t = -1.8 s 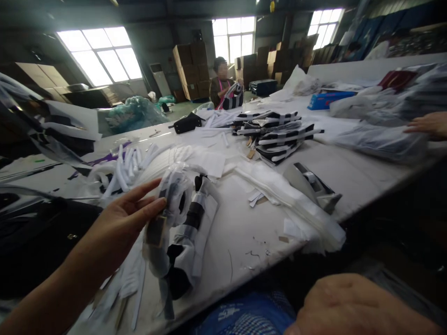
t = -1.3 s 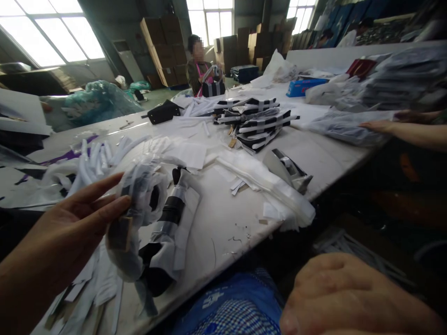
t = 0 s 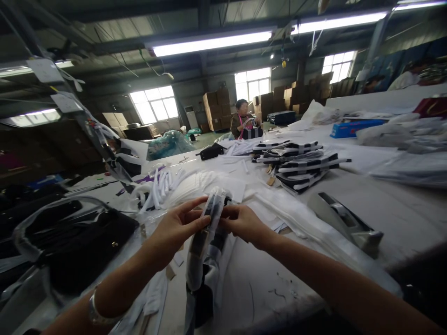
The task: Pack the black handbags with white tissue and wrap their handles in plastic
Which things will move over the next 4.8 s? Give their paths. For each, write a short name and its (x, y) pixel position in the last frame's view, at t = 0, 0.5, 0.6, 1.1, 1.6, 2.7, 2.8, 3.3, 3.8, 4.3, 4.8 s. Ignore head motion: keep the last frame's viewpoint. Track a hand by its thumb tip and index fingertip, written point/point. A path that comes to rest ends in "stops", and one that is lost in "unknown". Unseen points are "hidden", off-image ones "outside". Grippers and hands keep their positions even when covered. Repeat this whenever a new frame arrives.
black handbag wrapped in white tissue: (206, 256) (207, 250) (210, 253) (203, 264) (199, 263) (205, 268) (204, 268) (208, 261) (215, 255) (204, 266) (213, 235)
small cardboard strip: hidden hidden hidden (209, 210) (194, 210) (222, 226) (222, 226) (208, 218) (205, 221) (203, 222) (204, 225)
left hand: (210, 217)/(209, 199) (215, 219)/(207, 194) (215, 220)/(207, 194) (212, 223)/(214, 198) (210, 221)/(194, 188) (210, 223)/(207, 212) (210, 223)/(206, 212) (210, 221)/(207, 213) (207, 225)/(202, 216) (202, 226)/(204, 217) (202, 231)/(201, 212)
right hand: (212, 221)/(211, 223) (217, 225)/(213, 221) (216, 224)/(212, 220) (215, 215)/(207, 218) (209, 214)/(207, 218) (221, 224)/(213, 215) (221, 224)/(213, 214) (216, 216)/(214, 211) (212, 220)/(209, 215) (209, 222)/(212, 216) (203, 222)/(210, 223)

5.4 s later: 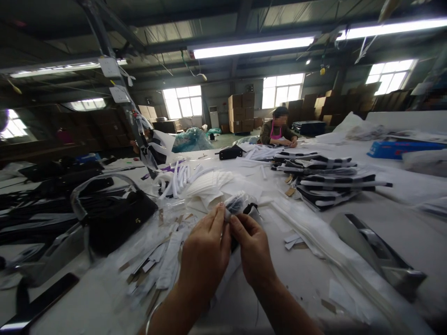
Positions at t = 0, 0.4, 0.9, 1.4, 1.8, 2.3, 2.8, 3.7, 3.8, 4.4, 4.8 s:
black handbag wrapped in white tissue: (234, 237) (220, 257) (222, 252) (221, 252) (221, 250) (218, 257) (225, 253) (221, 257) (220, 258) (232, 247) (232, 239)
small cardboard strip: (228, 216) (225, 220) (219, 217) (217, 219) (219, 213) (226, 220) (225, 226) (227, 221) (227, 221) (235, 206) (241, 203)
left hand: (226, 226)/(226, 204) (235, 222)/(226, 209) (229, 219)/(218, 208) (226, 219)/(213, 206) (226, 217)/(216, 205) (230, 226)/(223, 212) (232, 232)/(221, 216) (231, 226)/(223, 214) (233, 226)/(224, 213) (222, 259)/(222, 238) (204, 235)/(212, 233)
right hand: (233, 219)/(230, 217) (242, 225)/(235, 222) (396, 249)/(400, 262) (428, 273)/(426, 281) (385, 275)/(384, 277) (233, 224)/(233, 234) (231, 232)/(237, 243) (247, 227)/(255, 201) (243, 223)/(251, 199) (236, 203)/(246, 186) (242, 204)/(246, 192)

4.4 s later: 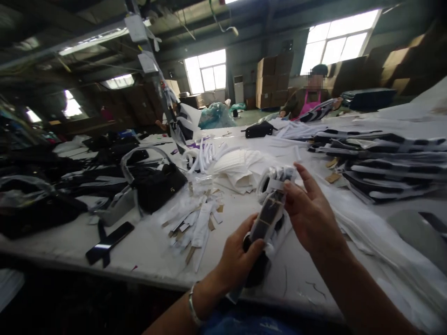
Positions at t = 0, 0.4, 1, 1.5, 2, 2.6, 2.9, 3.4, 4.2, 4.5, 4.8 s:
black handbag wrapped in white tissue: (269, 226) (264, 216) (268, 233) stops
brown hang tag with string: hidden hidden hidden (206, 167) (252, 178) (304, 206) (333, 232) (322, 232) (357, 266) hidden hidden
left hand: (262, 236)/(260, 216) (238, 210)/(245, 209) (215, 181)/(213, 179) (210, 155)/(209, 158) (243, 130)/(239, 136) (297, 163)/(286, 169) (302, 167)/(305, 173) (324, 187)/(334, 169) (310, 205)/(313, 189) (254, 199)/(254, 199) (270, 224)/(270, 220)

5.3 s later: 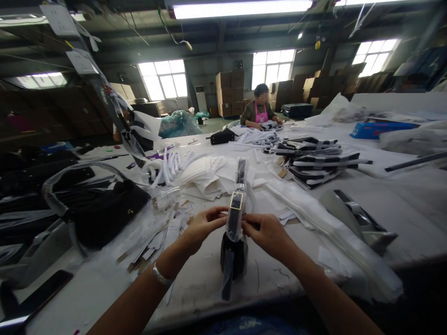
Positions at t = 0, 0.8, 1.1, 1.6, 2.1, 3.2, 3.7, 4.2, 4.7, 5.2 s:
black handbag wrapped in white tissue: (235, 234) (235, 234) (235, 234) (235, 234) (235, 234) (235, 234) (235, 234) (235, 234) (239, 226) (240, 232)
brown hang tag with string: hidden (255, 238) (253, 225) (235, 217) (233, 218) (234, 222) (230, 224) (222, 247) (238, 270) (245, 258)
left hand: (230, 222)/(233, 214) (221, 228)/(221, 208) (236, 237)/(230, 210) (233, 226)/(224, 203) (234, 226)/(228, 202) (229, 226)/(225, 195) (225, 223)/(220, 205) (222, 248)/(228, 242) (227, 291)/(238, 285) (235, 241)/(242, 232)
right hand: (242, 224)/(234, 221) (256, 237)/(253, 236) (244, 227)/(246, 228) (235, 226)/(228, 194) (236, 225)/(223, 195) (233, 231)/(230, 191) (248, 221)/(247, 207) (243, 231)/(239, 220) (244, 214)/(241, 206) (245, 215)/(244, 206)

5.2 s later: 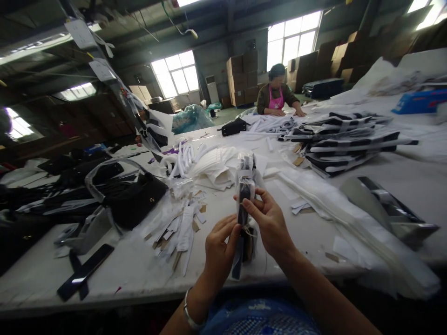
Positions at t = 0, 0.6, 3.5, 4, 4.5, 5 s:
black handbag with gold clasp: (134, 197) (134, 197) (136, 191) (130, 196) (102, 175) (239, 250)
left hand: (238, 225)/(245, 218) (245, 217)/(247, 215) (133, 180)/(128, 179) (104, 166)/(98, 167) (60, 95)/(84, 108) (208, 148)/(211, 160)
right hand: (245, 200)/(247, 193) (245, 230)/(253, 215) unknown

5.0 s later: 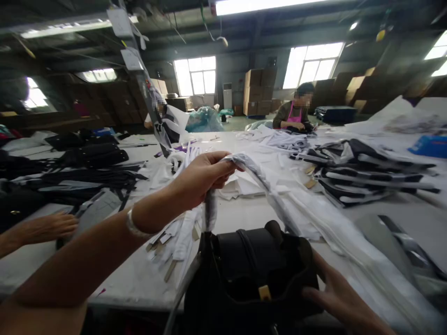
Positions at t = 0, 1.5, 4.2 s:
black handbag with gold clasp: (251, 279) (248, 249) hidden
left hand: (243, 160)/(240, 173) (242, 292)/(256, 274) unknown
right hand: (298, 283)/(295, 239) (259, 271)/(251, 259) (238, 173)/(239, 170)

